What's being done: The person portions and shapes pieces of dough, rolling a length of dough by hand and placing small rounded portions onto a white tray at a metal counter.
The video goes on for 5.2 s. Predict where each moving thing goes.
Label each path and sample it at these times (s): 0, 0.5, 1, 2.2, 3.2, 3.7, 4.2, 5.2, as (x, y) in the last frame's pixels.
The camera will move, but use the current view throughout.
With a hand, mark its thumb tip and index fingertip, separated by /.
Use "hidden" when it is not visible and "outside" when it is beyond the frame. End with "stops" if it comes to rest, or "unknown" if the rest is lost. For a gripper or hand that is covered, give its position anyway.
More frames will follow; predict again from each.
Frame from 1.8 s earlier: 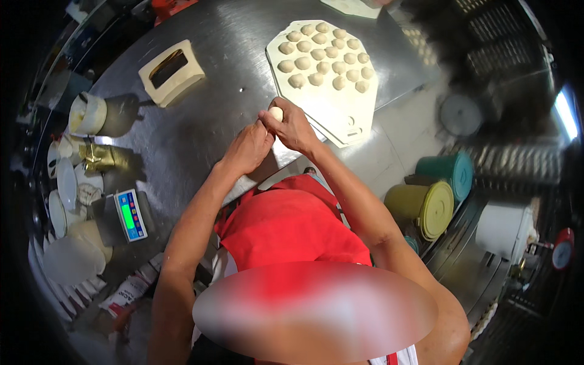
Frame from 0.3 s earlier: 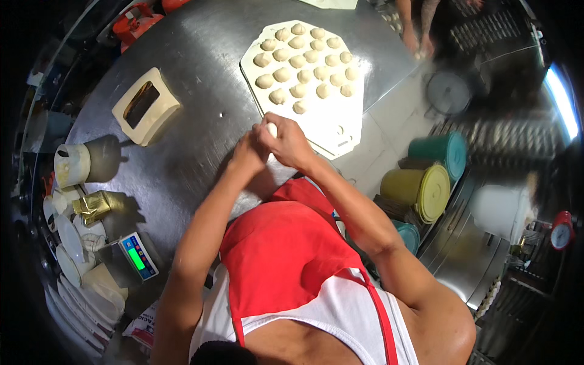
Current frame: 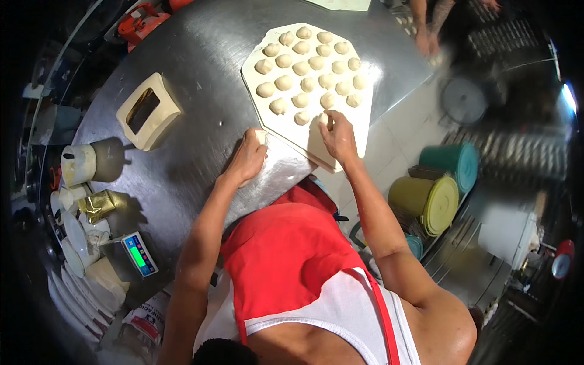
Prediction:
white octagonal tray full of dough balls: (308, 89) (308, 89) (308, 89) (297, 84) (315, 85) (342, 96) (387, 81) (400, 64)
white dimpled octagonal tray: hidden hidden hidden (281, 140) (281, 140) (281, 140) (281, 140) (305, 90)
short piece of dough: (260, 138) (243, 159) (232, 171) (233, 187) (233, 193) stops
left hand: (262, 143)/(260, 133) (247, 153)/(249, 153) (253, 163)/(257, 154) (241, 154)/(243, 161) (232, 159)/(236, 169) (228, 164)/(232, 176) stops
right hand: (322, 124)/(328, 114) (242, 140)/(245, 130) (222, 182)/(223, 170) (338, 142)/(344, 143) (366, 137)/(372, 138) (404, 128)/(402, 132) (425, 125)/(422, 129) (351, 91)/(360, 77)

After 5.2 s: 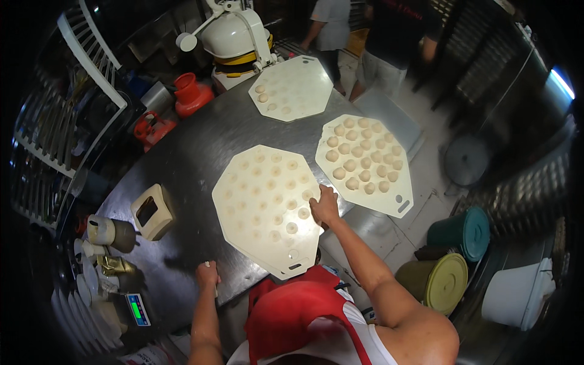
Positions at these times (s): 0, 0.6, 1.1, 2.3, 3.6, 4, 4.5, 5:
white dimpled octagonal tray: (268, 206) (263, 211) (255, 208) stops
short piece of dough: (214, 285) (214, 286) (210, 282) (226, 256) (235, 232) (224, 223) (202, 227) (164, 242)
small dough ball: hidden hidden hidden (244, 185) (239, 166) stops
left hand: (212, 261)/(215, 270) (213, 259)/(216, 268) (208, 275)/(206, 258) (224, 250)/(225, 241) (233, 231)/(232, 223) (225, 225)/(224, 211) (205, 242)/(204, 229) (163, 245)/(178, 241)
right hand: (312, 202)/(322, 186) (304, 215)/(309, 203) (207, 279)/(213, 266) (248, 191)/(250, 177) (248, 186)/(249, 175) (223, 222)/(220, 214) (187, 233)/(198, 222) (158, 247)/(157, 231)

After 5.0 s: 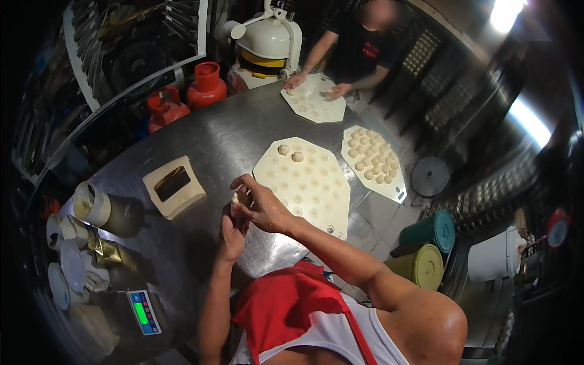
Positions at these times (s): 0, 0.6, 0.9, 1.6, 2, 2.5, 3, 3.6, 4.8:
short piece of dough: (237, 203) (266, 207) (278, 204) (274, 215) (269, 208) (264, 213) (273, 206) (253, 252) hidden
dough scraper with wooden handle: (172, 183) (172, 183) (172, 183) (172, 183) (172, 183) (172, 183) (172, 183) (172, 183) (149, 171)
small dough ball: hidden hidden (284, 186) (299, 145) stops
small dough ball: hidden hidden hidden hidden hidden hidden (288, 193) (308, 148) hidden
left hand: (235, 206)/(246, 206) (268, 214)/(270, 209) (281, 209)/(275, 210) (277, 219)/(265, 208) (274, 214)/(258, 197) (268, 219)/(270, 226) (281, 209)/(275, 208) (253, 250)/(245, 255) (161, 188)/(154, 185)
right hand: (235, 206)/(236, 188) (268, 189)/(273, 182) (273, 188)/(280, 190) (300, 151)/(301, 141) (296, 151)/(298, 148) (264, 199)/(264, 204) (281, 192)/(284, 194) (305, 150)/(310, 139) (152, 174)/(142, 160)

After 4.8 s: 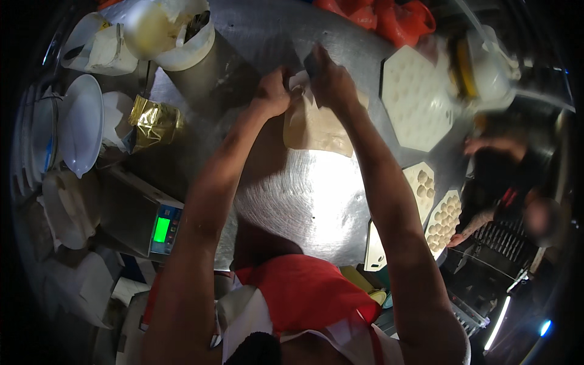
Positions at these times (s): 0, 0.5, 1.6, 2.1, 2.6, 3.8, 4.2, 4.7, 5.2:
white dimpled octagonal tray: (412, 196) (412, 196) (412, 196) (412, 196) (412, 196) (412, 196) (397, 209) (395, 213) (391, 217)
white dimpled octagonal tray: (415, 99) (415, 99) (415, 99) (364, 86) (408, 123) (433, 315) (426, 305) (394, 241) (367, 194)
long strip of dough: hidden (286, 129) (283, 221) stops
dough scraper with wooden handle: (313, 66) (310, 164) (336, 142) stops
left hand: (301, 90)/(292, 75) (267, 118)/(258, 107) (318, 202)/(319, 197) (369, 132)/(375, 112) (354, 170)/(354, 161) (358, 253)/(351, 247) (374, 252)/(373, 251) (371, 255)/(372, 254) (345, 220)/(343, 208)
right hand: (313, 72)/(315, 42) (318, 189)/(316, 153) (422, 148)/(419, 144) (429, 114)/(437, 111) (454, 169)/(453, 166) (426, 328)/(423, 329) (424, 320)/(422, 320) (381, 275)/(379, 267) (400, 252)/(399, 250)

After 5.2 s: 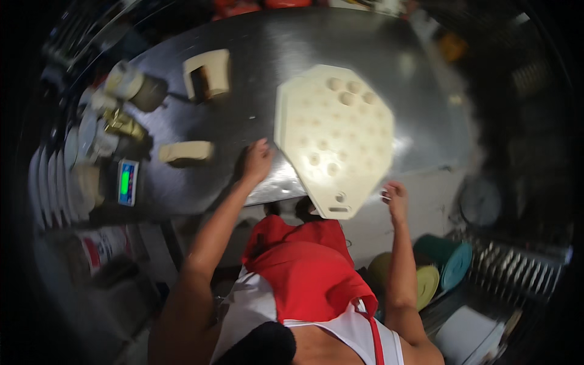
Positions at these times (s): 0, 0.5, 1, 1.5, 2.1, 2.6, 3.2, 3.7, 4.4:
long strip of dough: (186, 151) (186, 151) (186, 151) (198, 142) (216, 221) (204, 183) (216, 159) (209, 189) (216, 158)
left hand: (270, 152)/(265, 142) (288, 141)/(274, 132) (213, 127)/(213, 117) (187, 144)/(184, 124) (219, 204)/(221, 198) (208, 188)/(207, 171) (217, 140)/(212, 123) (205, 205)/(195, 184) (194, 146)/(189, 131)
right hand: (388, 185)/(386, 184) (383, 166)/(383, 166) (365, 186)/(365, 186) (296, 259)/(295, 259) (228, 228)/(237, 199) (220, 184)/(220, 171) (221, 144)/(230, 126) (227, 205)/(223, 183) (219, 148)/(239, 128)

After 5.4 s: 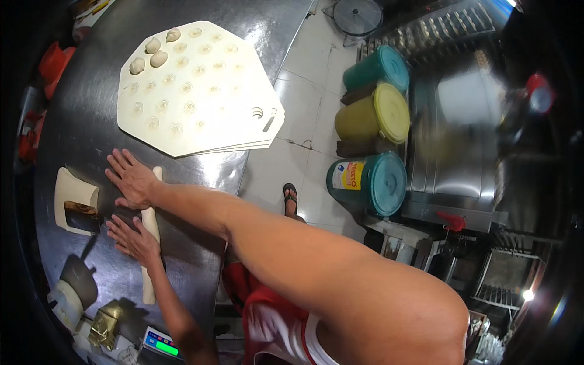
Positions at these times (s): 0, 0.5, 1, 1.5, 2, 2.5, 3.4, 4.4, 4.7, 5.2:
long strip of dough: (151, 228) (170, 235) (177, 261) (169, 216) (169, 216) (169, 216) (184, 241) (173, 206) (170, 222) (176, 187)
small dough ball: hidden hidden hidden hidden hidden hidden hidden hidden (153, 100) (137, 83)
left hand: (135, 218)/(113, 216) (166, 231)/(142, 220) (177, 251)/(160, 252) (148, 170)/(147, 168) (130, 172)/(133, 162) (151, 166)/(156, 153) (192, 187)/(174, 186) (173, 206)/(174, 213) (173, 133)/(170, 143) (142, 147)/(128, 142)
right hand: (120, 206)/(109, 173) (188, 228)/(173, 206) (181, 231)/(170, 224) (146, 153)/(139, 132) (137, 184)/(130, 153) (160, 168)/(155, 139) (170, 157)/(161, 156) (149, 180)/(146, 172) (138, 118)/(152, 112) (134, 92)/(135, 88)

